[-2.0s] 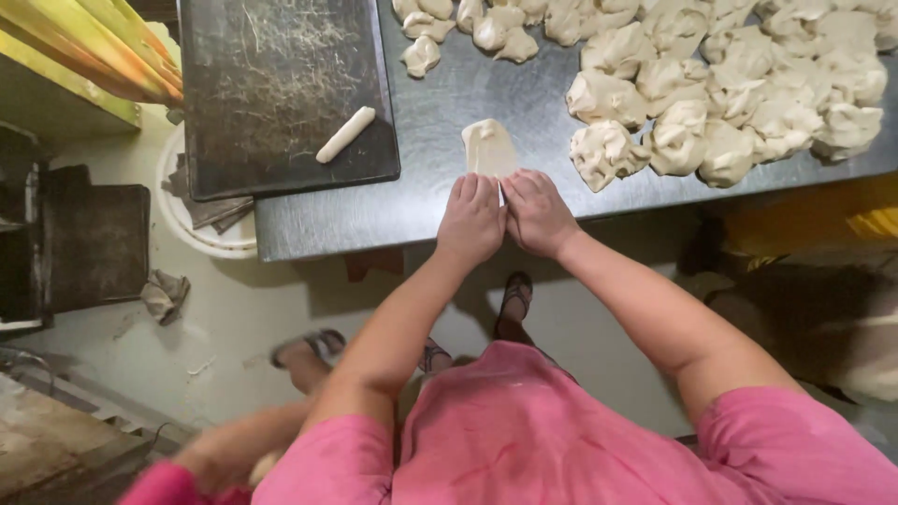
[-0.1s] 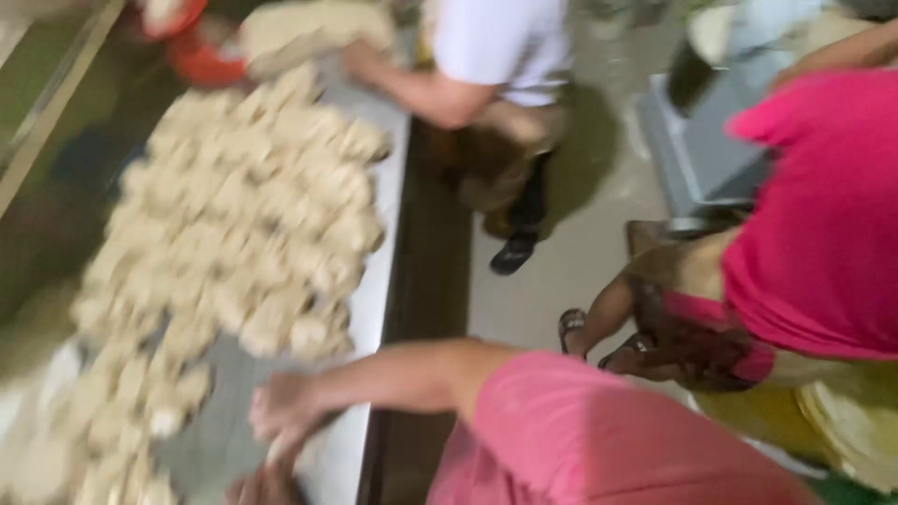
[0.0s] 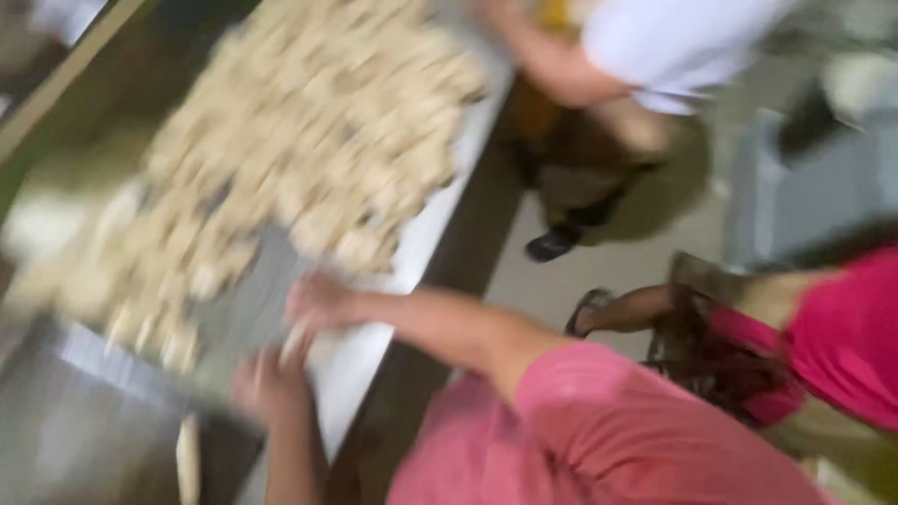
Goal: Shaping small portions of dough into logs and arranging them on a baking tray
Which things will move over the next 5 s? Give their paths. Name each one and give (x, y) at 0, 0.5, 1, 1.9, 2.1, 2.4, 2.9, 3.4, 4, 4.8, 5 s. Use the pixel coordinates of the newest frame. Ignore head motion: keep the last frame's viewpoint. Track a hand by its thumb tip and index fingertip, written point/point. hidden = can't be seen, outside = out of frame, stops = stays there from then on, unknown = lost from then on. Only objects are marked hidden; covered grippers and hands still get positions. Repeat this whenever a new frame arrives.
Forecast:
small dough piece: (295, 344) (325, 298) (331, 269) (328, 292) (318, 306) (159, 381) (143, 387) stops
small dough piece: (195, 286) (195, 286) (195, 286) (195, 286) (195, 286) (195, 286) (189, 283) (284, 290) (276, 293) (288, 305) (284, 294)
left hand: (307, 341)/(290, 332) (307, 285)/(286, 288) (318, 254)/(266, 252) (312, 298)/(287, 303) (324, 320)/(302, 317) (178, 392)/(154, 392) (214, 314)/(168, 294) (300, 300)/(264, 292) (308, 312)/(282, 297) (353, 352)/(339, 339) (308, 318)/(279, 297)
right hand: (293, 337)/(299, 321) (334, 293)/(323, 266) (373, 263)/(345, 238) (355, 273)/(329, 248) (337, 297)/(319, 286) (173, 354)/(156, 355) (267, 313)/(247, 306) (331, 300)/(307, 269) (307, 307)/(286, 295) (341, 329)/(329, 325) (299, 305)/(282, 276)

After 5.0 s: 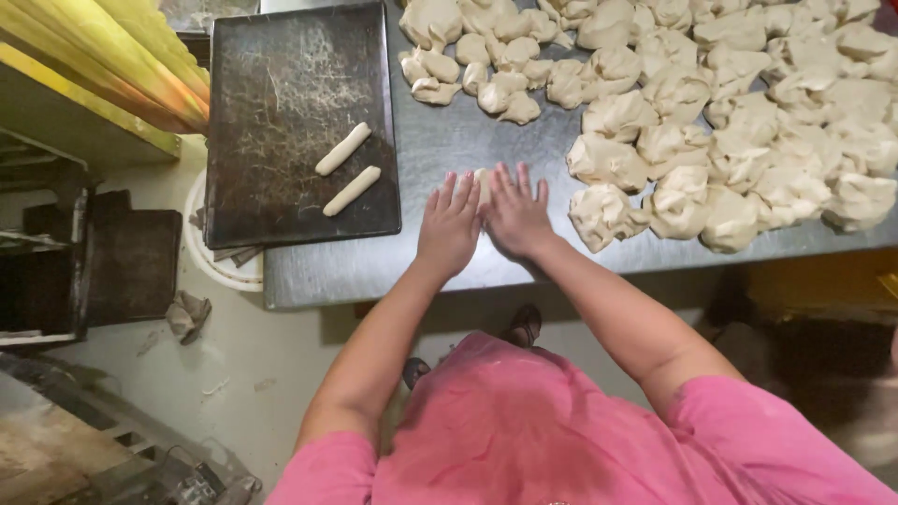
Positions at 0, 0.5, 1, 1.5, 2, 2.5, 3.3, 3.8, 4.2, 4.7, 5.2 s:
small dough piece: (483, 188) (482, 223) (476, 212) (483, 213) (508, 235) (505, 183) (466, 155) (340, 108) (323, 113) stops
small dough piece: (435, 91) (435, 91) (435, 91) (435, 91) (435, 91) (435, 91) (435, 91) (435, 91) (435, 91) (472, 146) (472, 216)
left hand: (478, 221)/(476, 187) (474, 198)/(462, 201) (477, 199)/(464, 183) (484, 228)/(471, 205) (523, 257)/(505, 227) (501, 148)/(473, 104) (459, 166)/(441, 140) (341, 130)/(329, 112) (381, 118)/(369, 83) (461, 157)/(458, 153) (470, 237)/(468, 198)
right hand: (482, 206)/(490, 174) (468, 200)/(481, 195) (470, 198)/(482, 181) (487, 225)/(493, 202) (536, 249)/(527, 218) (579, 247)/(569, 221) (519, 204)/(514, 183) (362, 108)/(358, 93) (437, 156)/(434, 144) (513, 224)/(524, 191) (470, 226)/(474, 188)

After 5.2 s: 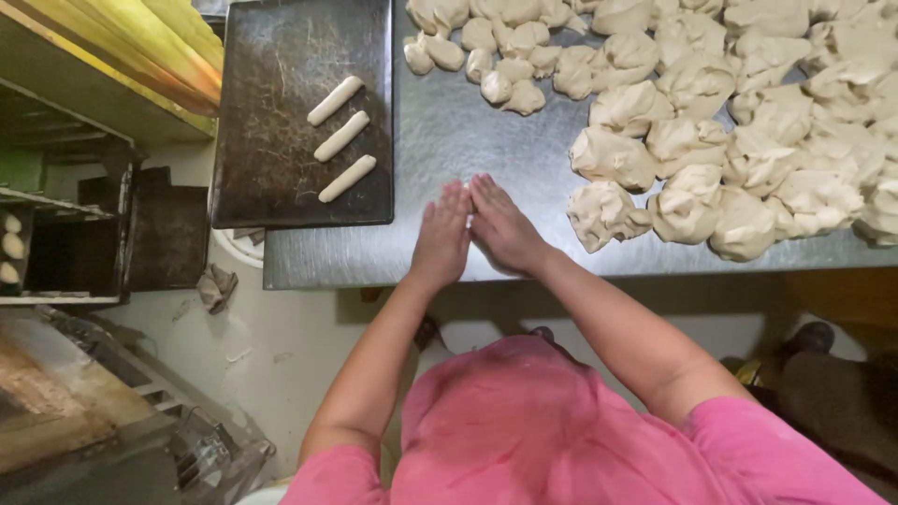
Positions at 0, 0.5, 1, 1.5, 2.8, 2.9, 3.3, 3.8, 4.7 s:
small dough piece: (469, 210) (460, 191) (464, 208) (472, 212) (483, 221) (488, 227) (510, 234) (494, 230) (330, 59)
left hand: (467, 231)/(467, 192) (469, 232)/(472, 213) (467, 278)/(459, 255) (459, 186)/(451, 164) (476, 246)/(465, 213) (495, 218)/(479, 190) (513, 226)/(499, 194) (491, 227)/(469, 202) (328, 73)/(315, 54)
right hand: (466, 221)/(473, 183) (468, 228)/(464, 204) (483, 278)/(479, 258) (469, 181)/(473, 154) (473, 245)/(494, 208) (495, 247)/(510, 208) (552, 254)/(545, 228) (544, 250)/(543, 228) (348, 49)/(332, 29)

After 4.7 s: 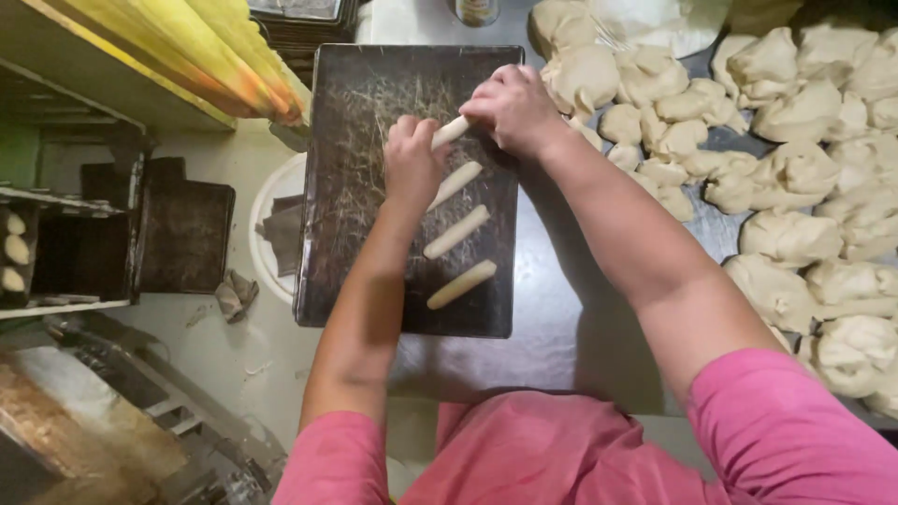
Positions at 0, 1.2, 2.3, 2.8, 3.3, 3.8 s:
small dough piece: hidden (623, 333) (629, 308) (621, 307) (617, 319) (613, 299)
left hand: (451, 151)/(439, 130) (631, 333)/(630, 321) (632, 332)/(637, 327) (625, 374)/(643, 343) (641, 353)/(639, 309) (615, 370)/(617, 354)
right hand: (481, 129)/(466, 105) (677, 383)/(678, 348) (637, 333)/(645, 315) (629, 376)/(637, 336) (631, 353)/(641, 308) (615, 367)/(620, 338)

